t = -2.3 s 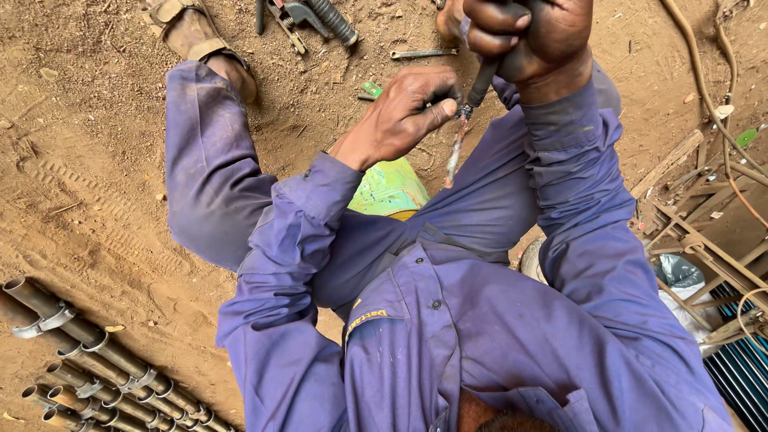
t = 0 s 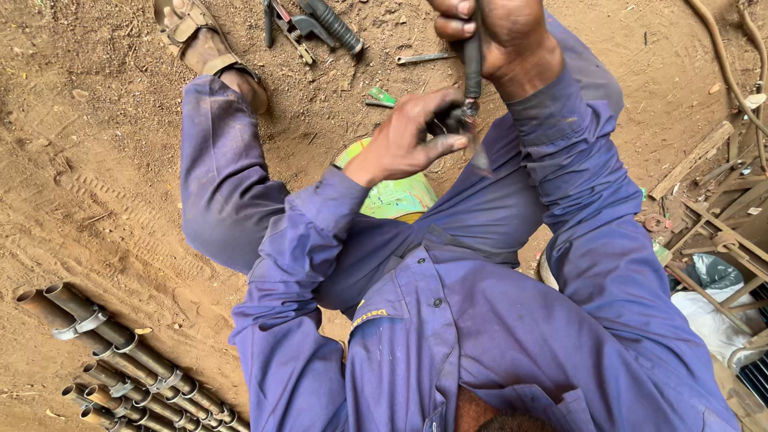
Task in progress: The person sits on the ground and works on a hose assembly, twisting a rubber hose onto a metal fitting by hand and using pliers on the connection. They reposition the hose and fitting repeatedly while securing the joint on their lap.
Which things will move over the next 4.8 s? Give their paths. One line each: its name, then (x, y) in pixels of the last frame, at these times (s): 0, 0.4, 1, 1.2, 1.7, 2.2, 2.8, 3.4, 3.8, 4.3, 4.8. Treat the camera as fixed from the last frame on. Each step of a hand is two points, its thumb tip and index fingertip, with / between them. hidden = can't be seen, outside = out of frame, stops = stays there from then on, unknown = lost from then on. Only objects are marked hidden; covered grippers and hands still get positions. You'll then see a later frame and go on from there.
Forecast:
dark rubber cable with stripped copper end: (473, 70) (460, 61) (397, 18) (411, 21) (414, 45) (415, 50) (415, 54) (411, 51) (412, 51) (410, 25) (411, 26)
left hand: (465, 141)/(470, 105) (451, 119)/(479, 88) (401, 30)/(395, 12) (401, 31)/(402, 12) (407, 46)/(403, 39) (411, 47)/(410, 42) (412, 49)/(411, 45) (406, 47)/(403, 42) (404, 48)/(402, 42) (395, 28)/(388, 18) (409, 34)/(401, 30)
right hand: outside outside/(429, 1) unknown

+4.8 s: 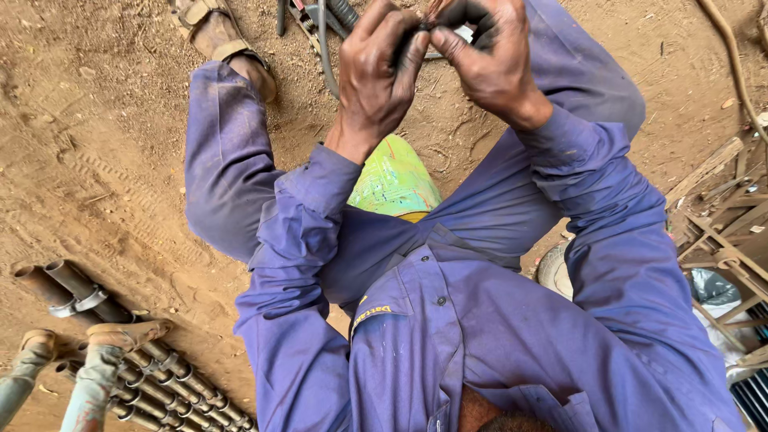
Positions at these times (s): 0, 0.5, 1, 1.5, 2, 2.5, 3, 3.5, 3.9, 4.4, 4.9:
dark rubber cable with stripped copper end: (427, 23) (424, 34) (417, 26) (428, 14) (439, 46) (442, 46) (442, 48) (433, 40) stops
left hand: (425, 30)/(417, 26) (408, 32)/(411, 54) (409, 34)/(407, 36) (422, 34)/(418, 21) (433, 48)/(414, 38) (434, 48)/(417, 37) (436, 51)/(416, 46) (417, 42)/(406, 32) (426, 44)/(414, 44) stops
right hand: (433, 34)/(440, 34) (432, 51)/(442, 50) (452, 24)/(445, 20) unknown

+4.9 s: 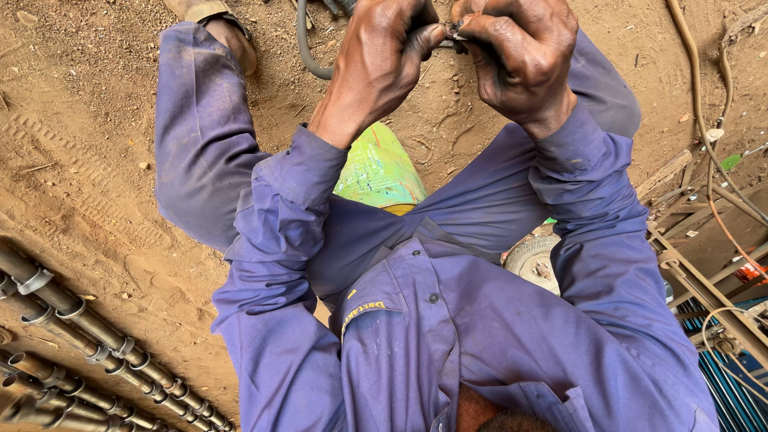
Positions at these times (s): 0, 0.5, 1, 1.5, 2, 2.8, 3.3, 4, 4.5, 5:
dark rubber cable with stripped copper end: (452, 29) (457, 31) (449, 20) (451, 8) (457, 12) outside outside (446, 15) (452, 10) (455, 16)
left hand: (442, 30)/(426, 29) (446, 34)/(429, 30) (435, 17)/(417, 19) (440, 12)/(427, 5) (442, 21)/(430, 22) (425, 38)/(414, 27) (463, 44)/(441, 9) (440, 31)/(444, 15) (438, 31)/(440, 34) (433, 20)/(438, 14)
right hand: (462, 33)/(468, 27) (480, 35)/(473, 26) outside (460, 19)/(453, 17) (436, 40)/(451, 29) outside outside (458, 5)/(472, 5) outside/(502, 5) outside/(482, 3)

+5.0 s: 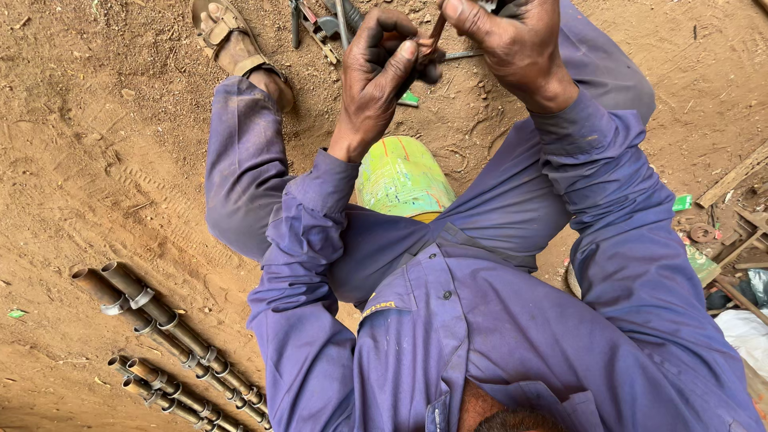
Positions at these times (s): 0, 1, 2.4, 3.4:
dark rubber cable with stripped copper end: (433, 36) (386, 71) (429, 44) (429, 52)
left hand: (412, 43)/(417, 37) (385, 37)/(378, 37) (433, 60)/(429, 53) (428, 49)/(439, 52)
right hand: (454, 6)/(459, 19) (380, 68)/(400, 61) outside/(470, 6) (439, 34)/(442, 36)

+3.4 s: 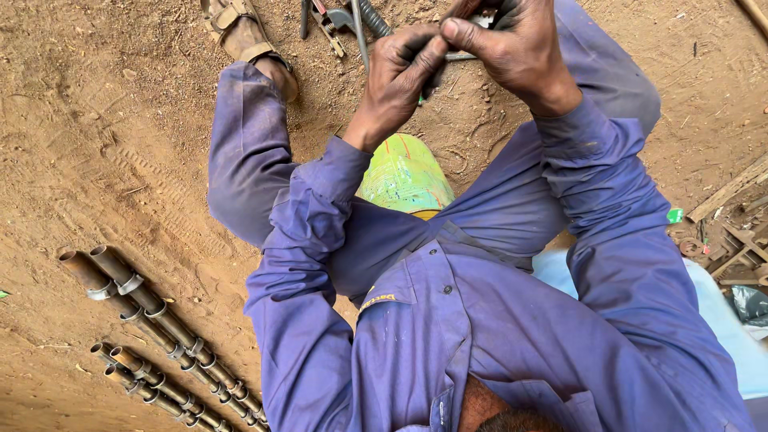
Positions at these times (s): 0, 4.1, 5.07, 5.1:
dark rubber cable with stripped copper end: (442, 46) (373, 36) (419, 14) (418, 14)
left hand: (442, 43)/(452, 46) (375, 45)/(362, 17) (412, 23)/(421, 17) (414, 25)/(419, 21)

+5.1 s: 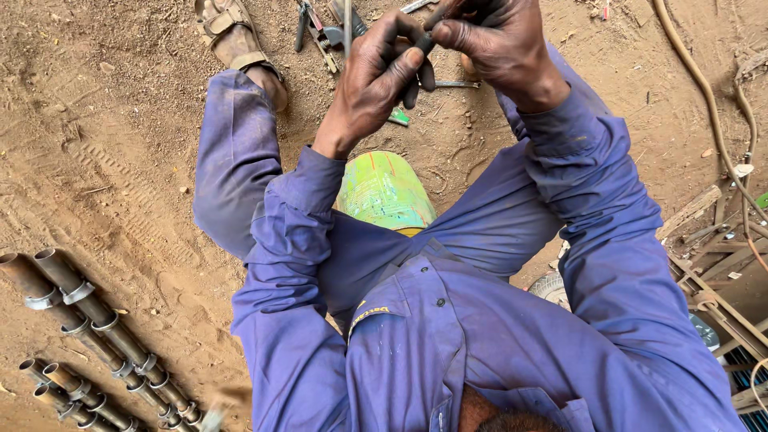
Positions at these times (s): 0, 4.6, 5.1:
dark rubber cable with stripped copper end: (425, 42) (401, 49) (398, 45)
left hand: (420, 51)/(424, 48) (413, 43)/(404, 57) (409, 43)/(400, 40)
right hand: (442, 36)/(433, 33) (425, 56)/(430, 48) (424, 45)/(432, 51)

